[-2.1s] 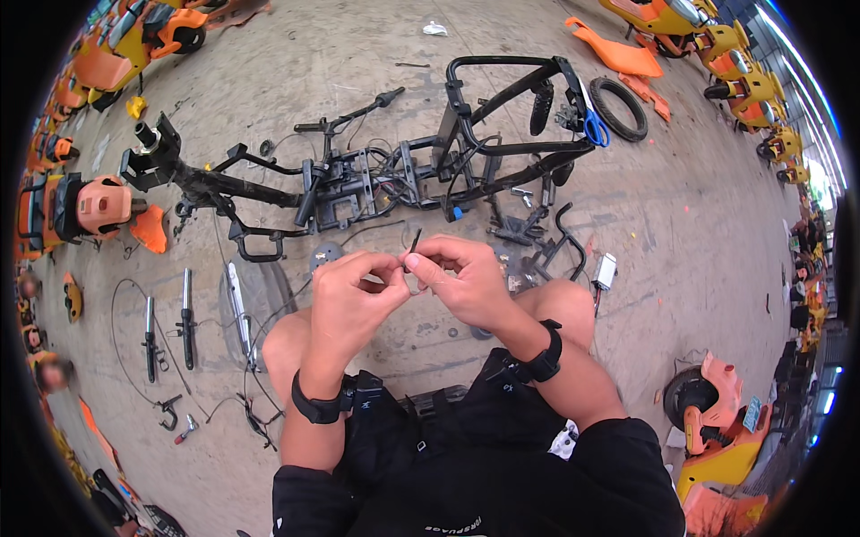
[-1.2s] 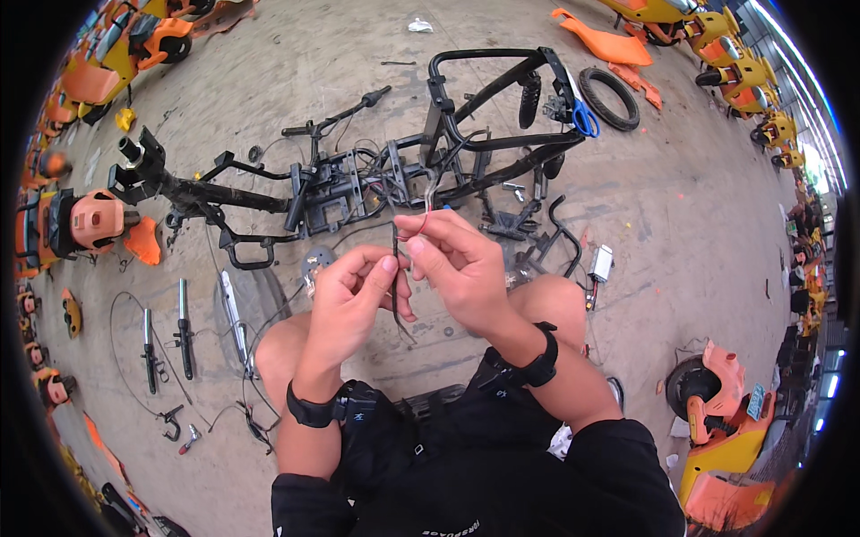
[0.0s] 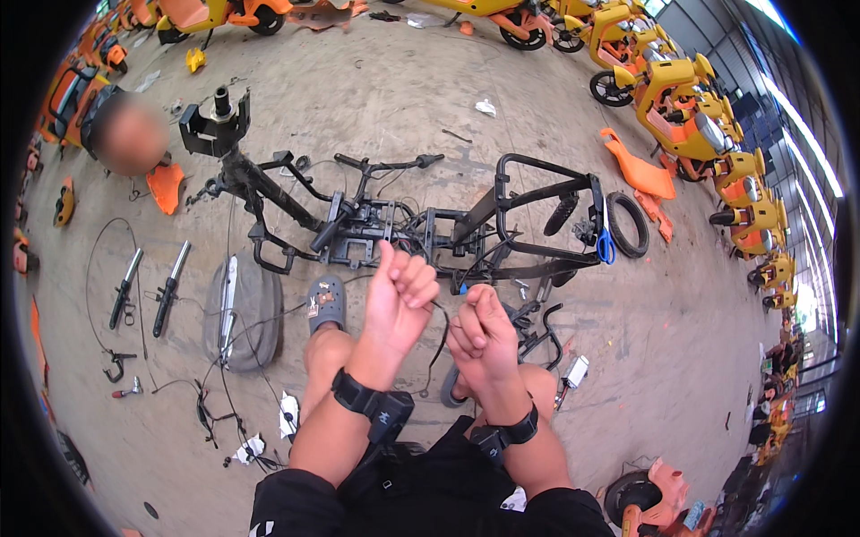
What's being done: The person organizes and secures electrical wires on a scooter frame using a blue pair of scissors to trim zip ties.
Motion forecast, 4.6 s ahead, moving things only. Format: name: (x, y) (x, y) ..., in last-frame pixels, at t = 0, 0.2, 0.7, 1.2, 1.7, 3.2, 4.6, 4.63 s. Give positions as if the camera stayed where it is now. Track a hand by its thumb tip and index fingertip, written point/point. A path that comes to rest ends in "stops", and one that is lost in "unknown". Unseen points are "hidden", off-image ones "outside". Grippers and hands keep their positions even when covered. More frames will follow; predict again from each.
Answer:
short black cable with thin red and white wires: (441, 309) (450, 318) (451, 301) (445, 312) (431, 315) (435, 323) (449, 326) (453, 323)
left hand: (381, 240)/(391, 277) (394, 244)/(412, 272) (459, 288)/(473, 310) (443, 285)/(448, 310) (428, 289)/(423, 316) (418, 297)/(431, 307) (441, 331)/(443, 327) (443, 327)/(444, 324)
right hand: (491, 289)/(475, 298) (495, 291)/(480, 300) (486, 290)/(466, 294) (495, 285)/(473, 288) (465, 293)/(446, 305) (464, 298)/(449, 314) (481, 309)/(470, 321) (482, 307)/(471, 320)

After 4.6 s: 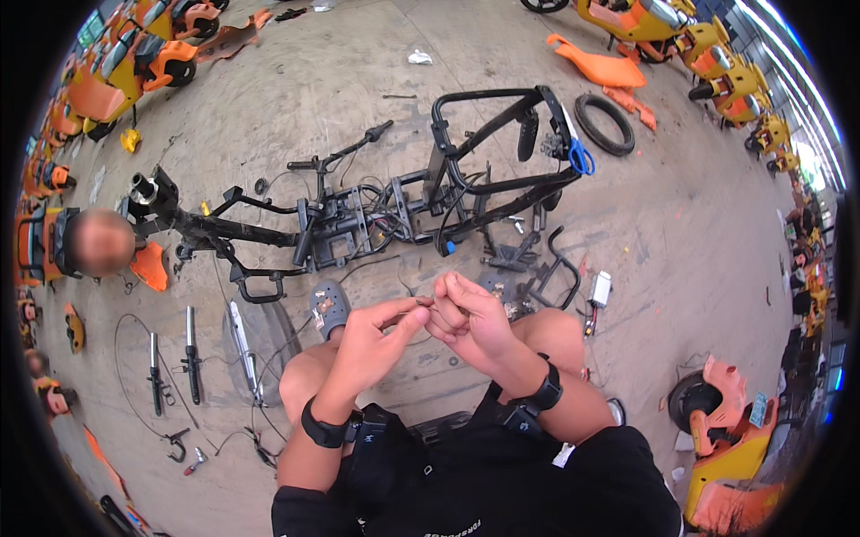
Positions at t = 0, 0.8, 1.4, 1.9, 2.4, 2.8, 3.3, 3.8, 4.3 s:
short black cable with thin red and white wires: (427, 303) (410, 299) (440, 343) (428, 315) (408, 312) (403, 314) (404, 313) (405, 314) (418, 300)
left hand: (418, 311)/(423, 304) (397, 278)/(409, 283) (276, 247)/(291, 254) (426, 293)/(443, 302) (396, 286)/(417, 298) (390, 288)/(409, 299) (385, 282)/(404, 293) (382, 282)/(400, 293) (401, 284)/(419, 297)
right hand: (452, 276)/(442, 295) (436, 276)/(424, 295) (459, 312)/(452, 330) (467, 283)/(455, 302) (434, 293)/(426, 312) (427, 298)/(420, 317) (431, 297)/(422, 317) (433, 301)/(420, 314) (459, 279)/(435, 282)

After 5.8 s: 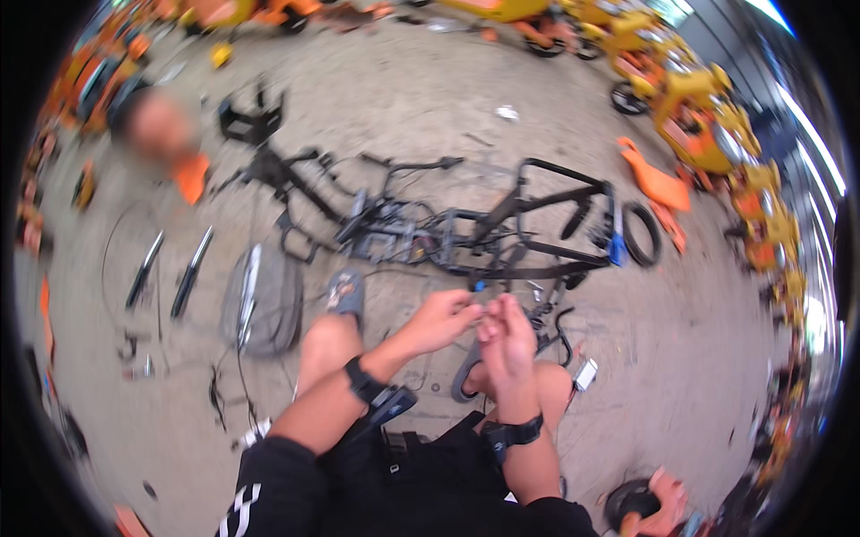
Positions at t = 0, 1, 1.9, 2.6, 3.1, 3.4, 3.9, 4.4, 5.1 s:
short black cable with thin red and white wires: (480, 311) (482, 322) (482, 332) (471, 326) (471, 317) (478, 318) (537, 283) (538, 258) (537, 242)
left hand: (481, 307)/(473, 316) (485, 325)/(485, 322) (482, 326)/(483, 328) (476, 314)/(476, 312) (465, 289)/(468, 288) (473, 291)/(480, 293) (520, 267)/(529, 269) (527, 246)/(531, 247) (543, 242)/(546, 245)
right hand: (514, 300)/(501, 300) (504, 311)/(494, 306) (503, 317)/(498, 306) (493, 315)/(491, 311) (510, 312)/(503, 311) (512, 313)/(504, 310) (560, 282)/(552, 281) (553, 254)/(554, 253) (550, 237)/(553, 231)

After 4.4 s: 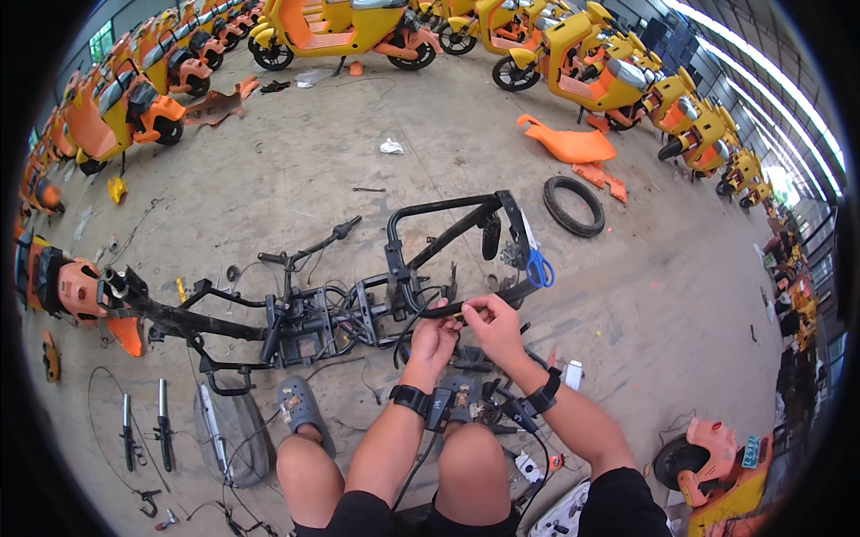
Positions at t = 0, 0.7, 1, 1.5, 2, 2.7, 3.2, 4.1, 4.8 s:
short black cable with thin red and white wires: (456, 317) (447, 302) (456, 303) (458, 297) (458, 303) (450, 316) (458, 304) stops
left hand: (442, 305)/(447, 303) (455, 297)/(461, 297) (457, 302)/(464, 298) (457, 295)/(465, 300) (452, 293)/(454, 300) (449, 297)/(455, 296) (451, 300)/(455, 294) (440, 289)/(443, 282) (444, 291)/(442, 285)
right hand: (467, 310)/(468, 307) (456, 294)/(457, 285) (454, 292)/(455, 289) (458, 289)/(462, 287) (467, 292)/(470, 290) (453, 312)/(455, 309) (459, 300)/(466, 301) (439, 298)/(465, 303) (455, 283)/(461, 291)

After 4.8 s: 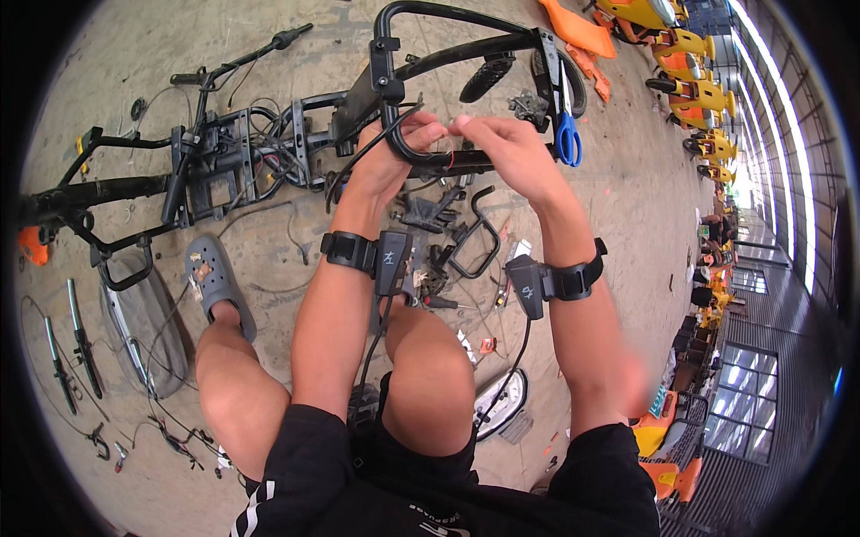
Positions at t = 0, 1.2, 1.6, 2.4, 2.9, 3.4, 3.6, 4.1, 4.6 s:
short black cable with thin red and white wires: (451, 145) (455, 151) (450, 148) (437, 168) (449, 159) (441, 162) (448, 152) (448, 141) (445, 143)
left hand: (437, 129)/(433, 119) (441, 133)/(435, 124) (436, 136)/(433, 126) (398, 148)/(406, 143) (381, 147)/(419, 144) (413, 148)/(424, 138) (420, 135)/(433, 126) (445, 139)/(451, 138) (444, 142)/(451, 148)
right hand: (464, 122)/(461, 136) (464, 135)/(462, 143) (466, 129)/(471, 130) (455, 130)/(447, 137) (492, 134)/(479, 137) (460, 156)/(463, 155) (455, 142)/(455, 140) (464, 130)/(462, 120) (453, 128)/(453, 122)

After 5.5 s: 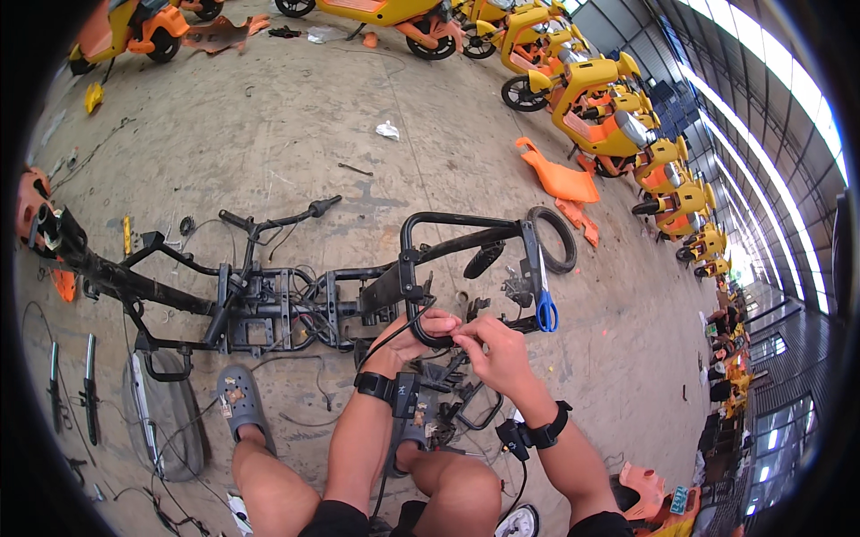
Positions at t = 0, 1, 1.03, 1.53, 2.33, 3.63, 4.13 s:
right hand: (463, 336)/(466, 332) (459, 328)/(462, 329) (459, 328)/(463, 329) (450, 330)/(455, 303) (456, 332)/(456, 316) (460, 330)/(457, 320) (471, 330)/(465, 316)

